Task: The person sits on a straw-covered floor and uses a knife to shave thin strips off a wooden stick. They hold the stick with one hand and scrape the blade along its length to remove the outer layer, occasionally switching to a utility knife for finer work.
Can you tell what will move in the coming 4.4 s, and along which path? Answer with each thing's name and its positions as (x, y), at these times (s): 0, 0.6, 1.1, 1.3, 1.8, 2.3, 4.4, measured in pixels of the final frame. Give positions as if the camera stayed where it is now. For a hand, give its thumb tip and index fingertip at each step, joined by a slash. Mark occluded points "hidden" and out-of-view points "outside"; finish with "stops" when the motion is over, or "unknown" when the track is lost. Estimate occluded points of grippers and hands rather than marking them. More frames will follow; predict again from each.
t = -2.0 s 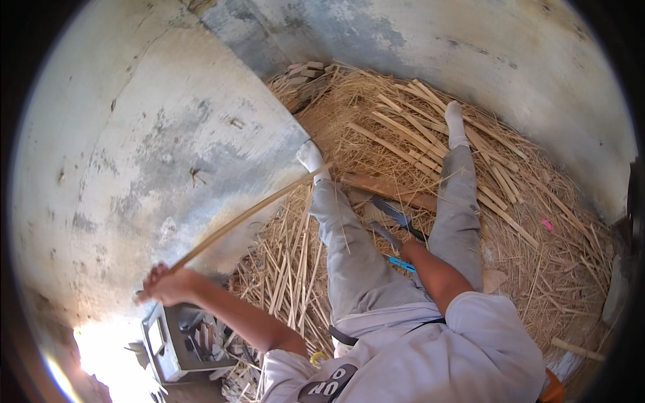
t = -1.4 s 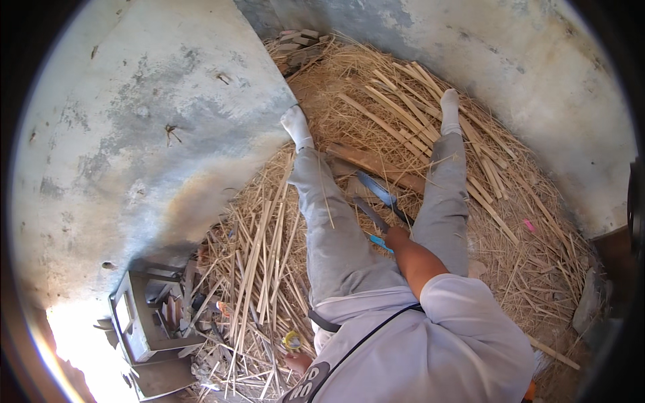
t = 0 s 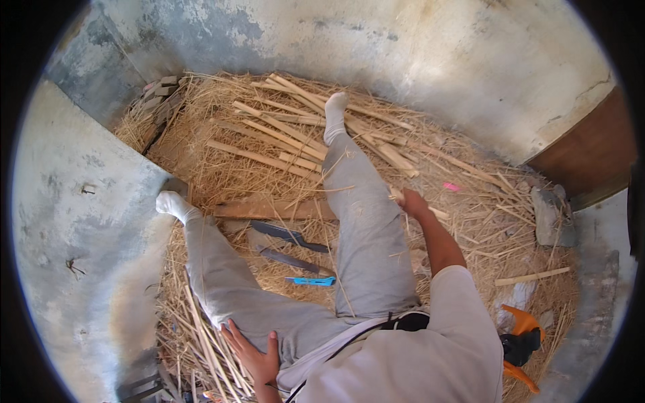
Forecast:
wide bamboo strip: (397, 195) (413, 226) (416, 204) (423, 206) (485, 208) (516, 202) (78, 363)
left hand: (273, 335)/(228, 320) (276, 328)/(231, 316) (271, 326)/(229, 313) (269, 325)/(230, 312) (267, 324)/(229, 311) (271, 328)/(231, 314) outside/(127, 402)
right hand: (397, 201)/(402, 194) (433, 242)/(436, 243) (498, 250)/(495, 248) (499, 251)/(497, 251) (589, 248)/(588, 242) (609, 220)/(605, 215) unknown

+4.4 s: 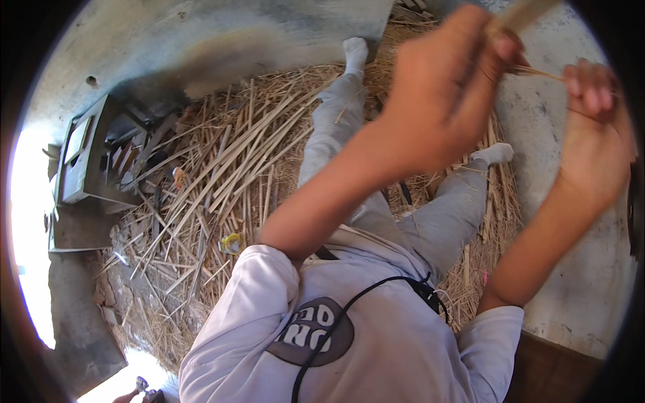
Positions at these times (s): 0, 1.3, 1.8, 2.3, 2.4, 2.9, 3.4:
wide bamboo strip: (516, 18) hidden hidden hidden (318, 28) (428, 20) (432, 29)
grey knife with brown handle: (387, 176) (387, 176) (378, 170) (382, 174) (394, 167) (451, 126) (402, 128)
thin bamboo sliver: (542, 74) (408, 227) (348, 223) stops

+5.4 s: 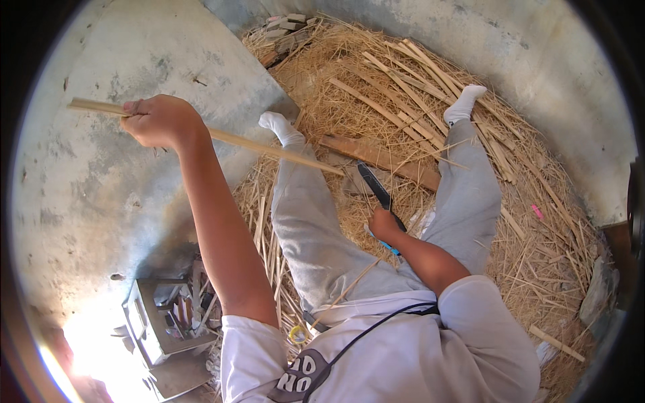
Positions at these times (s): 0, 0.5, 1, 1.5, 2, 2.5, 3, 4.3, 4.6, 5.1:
wide bamboo strip: (222, 137) (223, 126) (219, 139) (222, 133) (221, 145) (251, 140) (250, 132) (249, 136) (245, 138) (242, 136)
grey knife with brown handle: (367, 203) (367, 200) (355, 182) (360, 188) (367, 202) (365, 198) (364, 197) (371, 200) (361, 180) (371, 193)
left hand: (133, 103)/(143, 102) (134, 97)/(147, 95) (133, 107)/(146, 104) (139, 100)/(152, 99) (133, 112)/(146, 109) (142, 85)/(159, 85) (148, 72)/(165, 76) (142, 82)/(157, 82) stops
right hand: (369, 214)/(375, 210) (366, 212)/(373, 212) (358, 196)/(365, 200) (370, 213)/(374, 219) (376, 229)/(383, 230) (376, 226)/(382, 230) (372, 222)/(378, 227) (378, 224)/(384, 226) (375, 216)/(381, 222) (379, 221)/(382, 224)

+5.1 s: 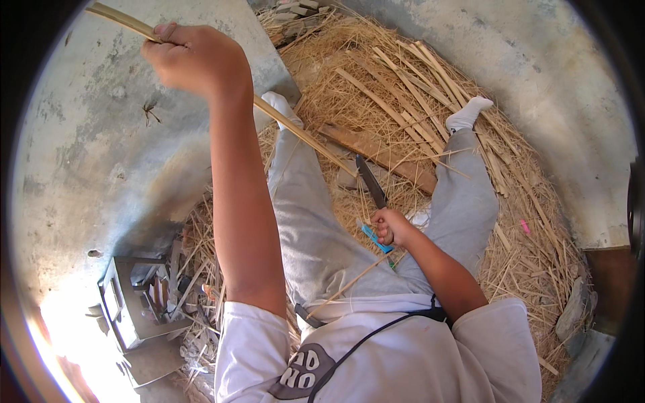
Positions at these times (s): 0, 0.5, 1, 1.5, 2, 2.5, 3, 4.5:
wide bamboo strip: (262, 106) (238, 103) (204, 185) (185, 168) (196, 87) (160, 95) (200, 114) (243, 103)
grey knife with brown handle: (373, 188) (371, 201) (367, 230) (385, 258) (385, 258) hidden hidden hidden
black knife: (375, 184) (375, 184) (375, 184) (380, 183) (374, 186) (390, 180) (335, 127) (450, 94)
left hand: (160, 29)/(174, 33) (151, 47)/(169, 48) (44, 126)/(54, 115) unknown
right hand: (376, 217)/(378, 220) (376, 233)/(383, 236) (391, 255)/(393, 255) (392, 227)/(395, 226) (378, 215)/(386, 216) (385, 187)/(396, 191) (392, 194)/(382, 224) (378, 178)/(368, 202)

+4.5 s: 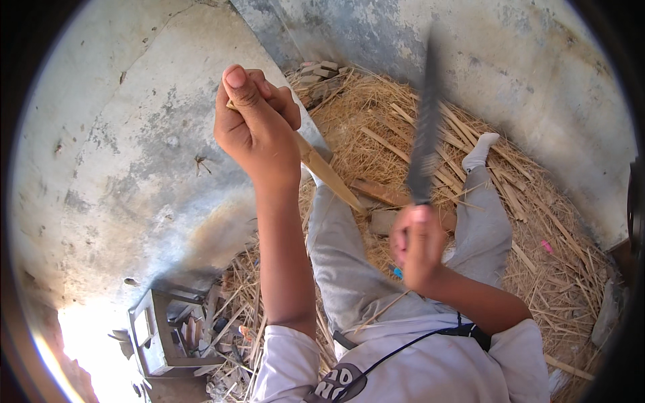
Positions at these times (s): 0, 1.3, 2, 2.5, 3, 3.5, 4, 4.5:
wide bamboo strip: (310, 158) (299, 156) (285, 163) (275, 161) (268, 161) (274, 162) (276, 160) (289, 163)
black knife: (425, 141) (372, 197) (347, 221) (329, 205) (323, 199) (324, 207) (331, 198) (374, 213)
left hand: (229, 72)/(268, 95) (151, 45)/(214, 68) (132, 85)/(173, 98) (141, 92)/(177, 98) (141, 96)/(177, 100) (146, 93)/(180, 97) (143, 88)/(181, 95) (150, 78)/(187, 86)
right hand: (396, 210)/(391, 231) (390, 229)/(395, 241) (367, 257)/(373, 258) (366, 253)/(377, 251) (363, 250)/(376, 250) (364, 256)/(375, 251) (366, 248)/(378, 247) (382, 232)/(392, 241)

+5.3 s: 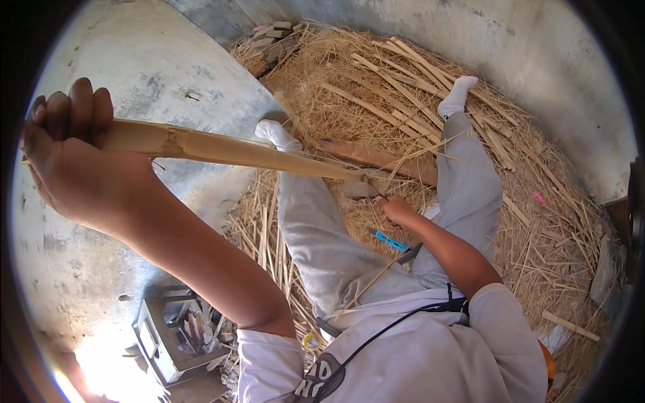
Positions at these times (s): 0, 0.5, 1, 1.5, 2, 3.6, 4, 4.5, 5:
wide bamboo strip: (212, 148) (214, 153) (219, 152) (217, 144) (226, 146) (244, 221) (234, 221) (224, 214) (180, 233)
grey knife with brown handle: (408, 256) (408, 256) (408, 256) (408, 256) (408, 256) (408, 256) (450, 255) (484, 253) (509, 251)
black knife: (373, 187) (340, 176) (380, 187) (379, 192) (382, 192) (392, 206) stops
right hand: (378, 198)/(382, 212) (358, 205)/(366, 212) (381, 202)/(385, 217) (381, 207)/(388, 216) (375, 215)/(383, 220) (428, 177)/(426, 178) (442, 154)/(446, 157) (438, 81)/(441, 83) (518, 269)/(525, 272)

